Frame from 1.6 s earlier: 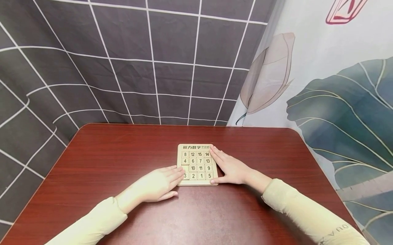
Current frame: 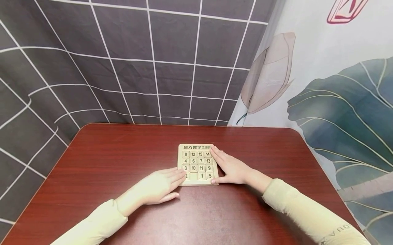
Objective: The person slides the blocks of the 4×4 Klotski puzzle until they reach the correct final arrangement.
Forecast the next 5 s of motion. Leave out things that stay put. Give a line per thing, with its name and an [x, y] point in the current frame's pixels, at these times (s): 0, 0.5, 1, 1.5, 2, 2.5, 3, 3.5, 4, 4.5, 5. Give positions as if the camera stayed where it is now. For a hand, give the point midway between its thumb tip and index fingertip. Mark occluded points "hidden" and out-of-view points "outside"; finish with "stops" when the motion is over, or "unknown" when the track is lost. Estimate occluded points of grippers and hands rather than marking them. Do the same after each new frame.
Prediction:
wooden number 5 tile: [210, 176] [210, 176] [210, 176] [210, 176] [210, 176] [202, 176] hidden hidden hidden [202, 176] [202, 176]
wooden number 9 tile: [209, 168] [209, 168] [209, 168] [209, 168] [209, 168] [209, 168] [209, 168] [209, 174] stops
left hand: [185, 187] [194, 186] [199, 187] [196, 187] [209, 186] [200, 187] [207, 180] [208, 184] [209, 181] [208, 173] [208, 179]

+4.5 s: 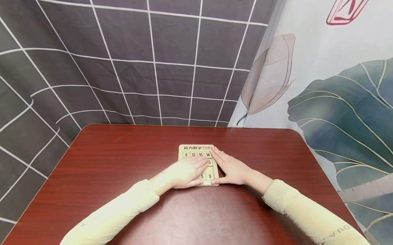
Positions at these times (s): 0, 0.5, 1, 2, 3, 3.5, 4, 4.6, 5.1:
left hand: [208, 174] [208, 179] [208, 165] [202, 164] [201, 164] [194, 164] [200, 164] [184, 163] [193, 164]

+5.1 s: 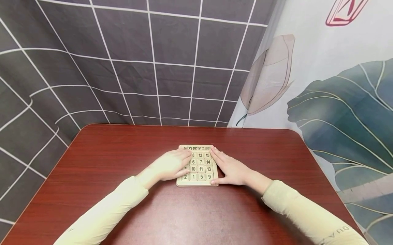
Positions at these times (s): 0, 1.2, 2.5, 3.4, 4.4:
wooden number 2 tile: [185, 177] [185, 177] [185, 177] [186, 169] [185, 168]
wooden number 1 tile: [193, 177] [193, 177] [193, 177] [193, 177] [186, 177]
left hand: [193, 164] [187, 166] [185, 176] [185, 180] [185, 189]

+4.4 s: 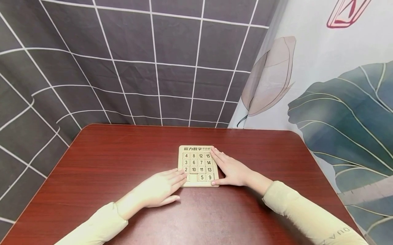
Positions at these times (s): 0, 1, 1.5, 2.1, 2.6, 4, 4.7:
wooden number 5 tile: [202, 178] [199, 178] [194, 178] hidden hidden hidden hidden
wooden number 9 tile: [210, 178] [210, 178] [210, 178] [209, 178] [202, 178] hidden [202, 178]
wooden number 13 tile: [209, 169] [209, 169] [209, 169] [209, 169] [209, 169] [210, 177] [210, 177]
left hand: [186, 190] [199, 189] [195, 188] [208, 189] [200, 189] [209, 187] [208, 173]

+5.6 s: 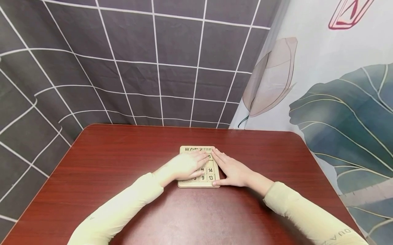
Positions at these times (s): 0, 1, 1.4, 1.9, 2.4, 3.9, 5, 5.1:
left hand: [210, 166] [205, 168] [203, 166] [209, 165] [195, 165] [186, 166] [188, 172] [188, 171]

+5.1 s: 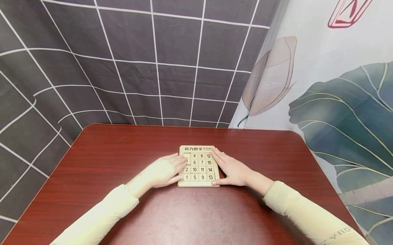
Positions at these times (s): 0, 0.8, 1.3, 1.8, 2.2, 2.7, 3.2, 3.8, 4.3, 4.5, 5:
wooden number 1 tile: [187, 178] [187, 178] [187, 178] [187, 178] [187, 177] [187, 170] stops
wooden number 5 tile: [195, 178] [195, 178] [195, 178] [195, 178] [195, 178] [195, 178] [193, 178] [187, 177] hidden hidden hidden
left hand: [187, 170] [187, 175] [188, 174] [187, 177] [187, 186] [188, 178] [192, 188] [188, 187] [203, 189] [201, 189] [196, 189]

